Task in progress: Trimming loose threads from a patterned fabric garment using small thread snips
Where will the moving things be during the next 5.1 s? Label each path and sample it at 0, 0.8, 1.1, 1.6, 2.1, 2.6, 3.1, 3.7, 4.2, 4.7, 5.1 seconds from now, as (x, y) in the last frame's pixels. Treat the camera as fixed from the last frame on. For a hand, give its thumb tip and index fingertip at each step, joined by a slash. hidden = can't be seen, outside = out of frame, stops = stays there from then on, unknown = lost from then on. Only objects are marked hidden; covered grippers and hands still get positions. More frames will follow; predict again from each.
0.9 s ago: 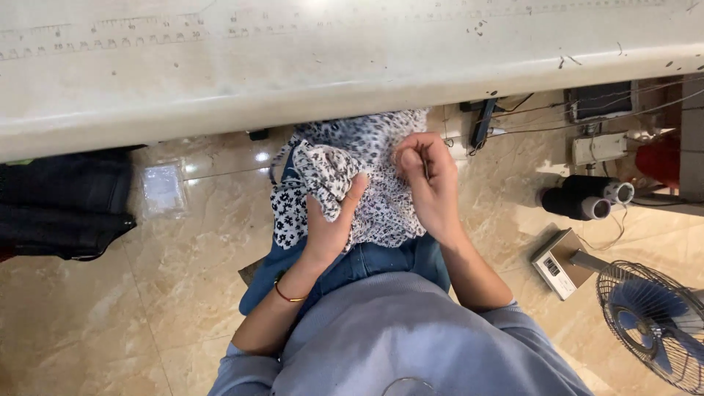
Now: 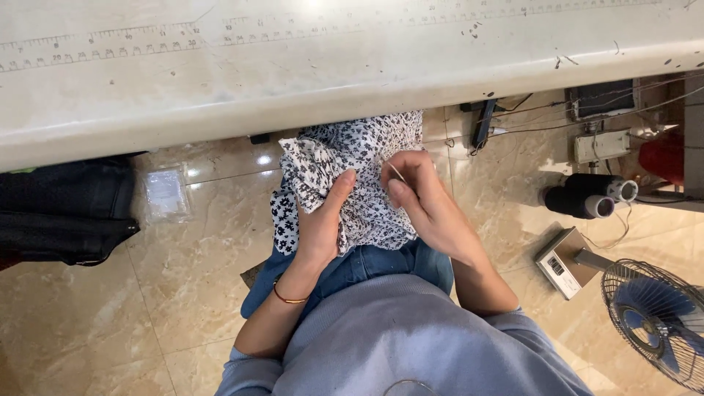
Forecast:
small metal thread snips: (399, 177) (387, 181) (389, 181) (432, 168) (405, 181) (472, 155) (401, 177) (396, 160) (408, 180) (386, 188) (385, 188)
left hand: (363, 178)/(299, 189) (364, 179)/(301, 188) (367, 181)/(304, 189) (378, 188)/(336, 161) (372, 169)/(314, 173) (357, 176)/(304, 191) (356, 177)/(301, 190) stops
right hand: (394, 180)/(393, 160) (394, 181)/(376, 159) (393, 182)/(375, 161) (435, 150)/(420, 131) (369, 169)/(375, 165) (463, 131)/(461, 135) (373, 165)/(373, 164) (389, 155)/(380, 141) (383, 156)/(381, 161) (385, 190)/(366, 158) (379, 189)/(361, 161)

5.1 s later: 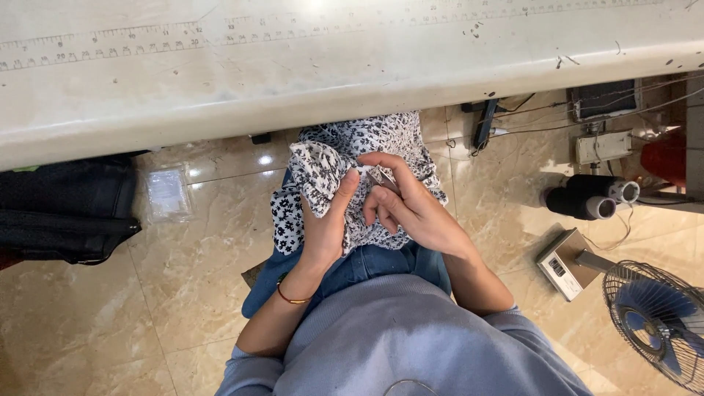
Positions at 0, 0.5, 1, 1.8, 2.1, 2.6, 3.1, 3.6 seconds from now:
small metal thread snips: (386, 187) (392, 196) (384, 181) (387, 181) (387, 182) (389, 182) (398, 175) (418, 178)
left hand: (352, 177)/(298, 193) (358, 182)/(302, 194) (370, 176)/(312, 161) (357, 184)/(302, 197) (357, 185)/(303, 199) (357, 185)/(304, 197) (364, 182)/(310, 190) (359, 178)/(331, 180)
right hand: (379, 188)/(362, 160) (386, 181)/(366, 170) (383, 186)/(367, 161) (382, 185)/(364, 159) (382, 185)/(363, 156) (384, 185)/(368, 162) (391, 173)/(373, 164) (390, 165)/(389, 165)

